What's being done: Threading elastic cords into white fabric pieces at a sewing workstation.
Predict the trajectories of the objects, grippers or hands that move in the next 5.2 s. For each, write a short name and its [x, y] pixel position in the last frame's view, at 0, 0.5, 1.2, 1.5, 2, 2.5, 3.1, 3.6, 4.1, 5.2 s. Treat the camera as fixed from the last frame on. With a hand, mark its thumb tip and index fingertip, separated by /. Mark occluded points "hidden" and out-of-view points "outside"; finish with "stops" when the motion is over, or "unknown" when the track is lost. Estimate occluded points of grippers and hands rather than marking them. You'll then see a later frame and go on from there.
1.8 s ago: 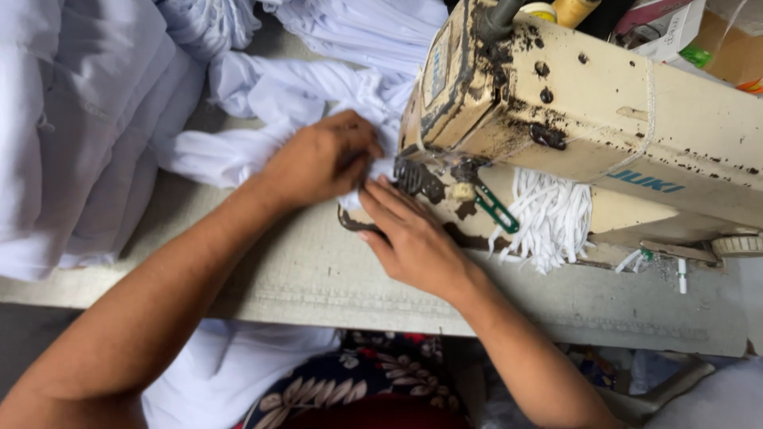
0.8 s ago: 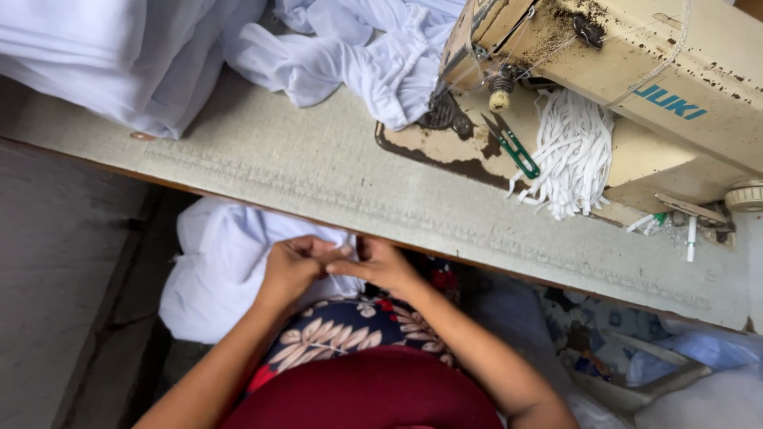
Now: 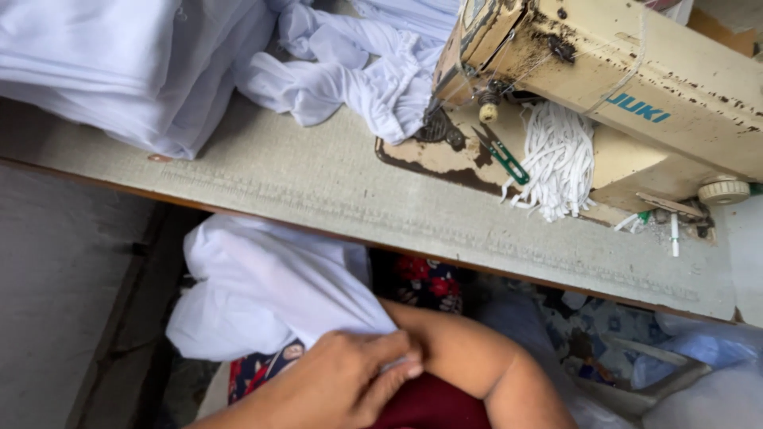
white fabric piece: [298, 286] [309, 288] [316, 288] [314, 268] [385, 269] [408, 220] [409, 206] stops
white elastic cord: hidden hidden hidden hidden hidden hidden [546, 158] [487, 180] [394, 179] [411, 188]
left hand: [421, 375]/[417, 378] [253, 269]/[255, 253] [373, 326]/[420, 266] [288, 247]/[302, 180] [419, 204]/[406, 222] [413, 124]/[417, 119] [415, 99]/[419, 78] [487, 183]/[505, 140] [300, 161]/[305, 154] [414, 175]/[417, 156]
right hand: [354, 305]/[337, 286] [394, 295]/[385, 288] [400, 311]/[387, 302] [425, 320]/[416, 288] [446, 237]/[447, 253] [446, 137]/[458, 149] [540, 147]/[552, 147] [485, 188]/[477, 185] [502, 215]/[502, 205] [412, 185]/[417, 172]

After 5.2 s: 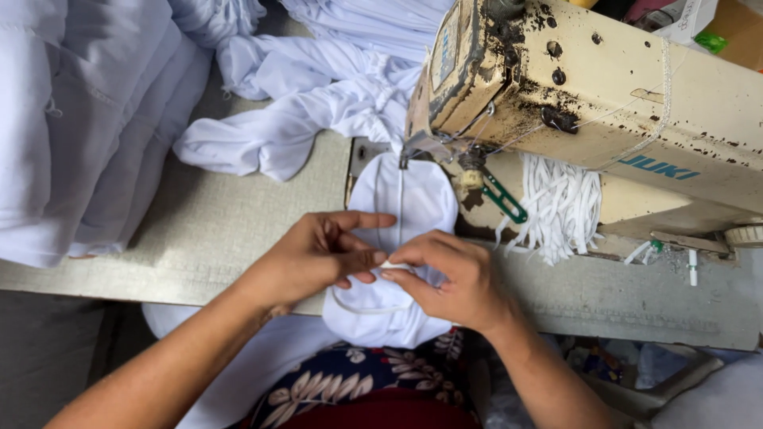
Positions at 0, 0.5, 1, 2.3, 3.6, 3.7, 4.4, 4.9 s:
white fabric piece: [393, 244] [390, 264] [389, 263] [390, 270] [345, 263] [345, 263] [334, 234] [260, 225]
white elastic cord: [384, 272] [400, 197] [402, 192] [432, 184] [396, 180] [395, 179] hidden hidden
left hand: [385, 261]/[390, 223] [401, 173]/[397, 172] [396, 187]/[394, 170] [437, 209]/[418, 155] [397, 195]/[423, 183] [396, 196]/[426, 182] [288, 283]/[305, 233] [398, 246]/[386, 226]
right hand: [385, 268]/[389, 256] [411, 182]/[409, 179] [410, 184]/[410, 169] [664, 234]/[668, 228] [439, 183]/[459, 188] [439, 179]/[460, 189] [413, 252]/[415, 239] [399, 314]/[397, 316]

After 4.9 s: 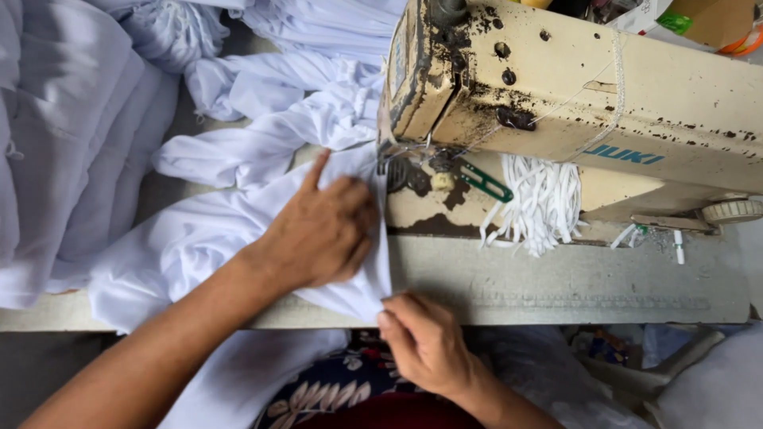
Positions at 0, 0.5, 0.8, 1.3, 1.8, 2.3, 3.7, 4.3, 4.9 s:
white fabric piece: [244, 238] [267, 258] [240, 245] [231, 232] [244, 223] [255, 230] [236, 224] [249, 223] [275, 246]
white elastic cord: hidden [362, 218] [360, 286] [367, 215] hidden hidden hidden hidden [366, 213]
left hand: [379, 248]/[367, 229] [374, 338]/[389, 315] [358, 245]/[382, 223] [361, 183]/[364, 177] [380, 284]/[382, 258] [379, 254]/[382, 225] [361, 203]/[377, 187] [394, 264]/[398, 233] [381, 335]/[402, 300]
right hand: [384, 316]/[383, 318] [393, 307]/[382, 295] [379, 306]/[370, 300] [389, 223]/[379, 220] [360, 293]/[369, 265] [399, 289]/[398, 304] [389, 228]/[379, 226] [368, 298]/[387, 289] [401, 296]/[392, 269]

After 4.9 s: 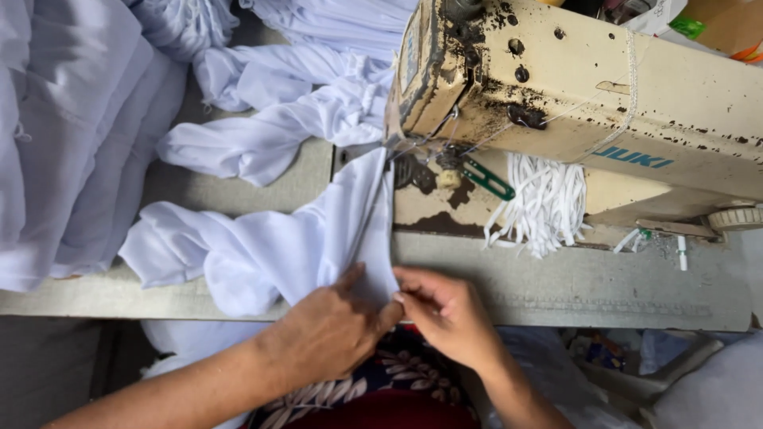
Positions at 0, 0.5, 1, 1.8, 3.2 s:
white fabric piece: [274, 244] [248, 229] [238, 225] [254, 225] [257, 207]
white elastic cord: [367, 214] [359, 281] [364, 205] hidden hidden
left hand: [378, 337]/[400, 303] [367, 244]/[392, 226] [339, 196]/[350, 188] [373, 242]/[389, 226] [368, 242]/[393, 218]
right hand: [399, 299]/[391, 271] [378, 300]/[371, 297] [388, 212]/[378, 207] [382, 302]/[375, 298] [385, 276]/[372, 267]

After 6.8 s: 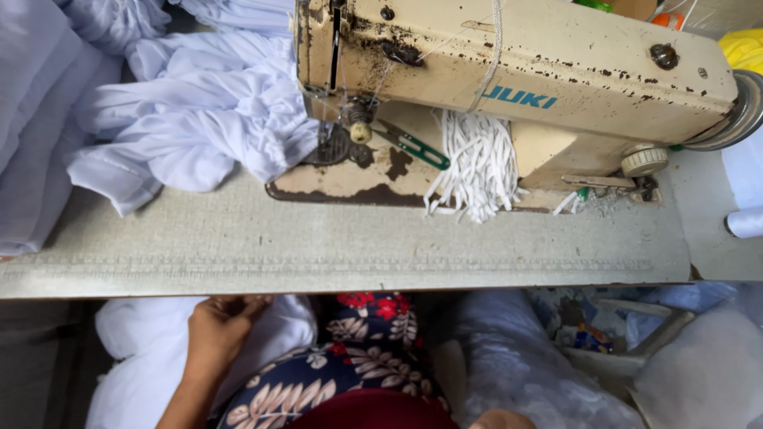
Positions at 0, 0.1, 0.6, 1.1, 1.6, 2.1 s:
white fabric piece: [256, 340] [258, 340] [254, 340] [226, 343] [161, 374] [191, 375]
white cigarette with green band: hidden hidden [624, 212] [606, 219] stops
left hand: [268, 300]/[265, 302] [269, 302]/[263, 304] [260, 297]/[257, 317] [233, 297]/[245, 291] outside [65, 378]/[75, 354]
right hand: outside outside/[559, 424] [618, 233]/[636, 227] [516, 291]/[518, 276] [242, 352]/[239, 354] [298, 366]/[279, 328]

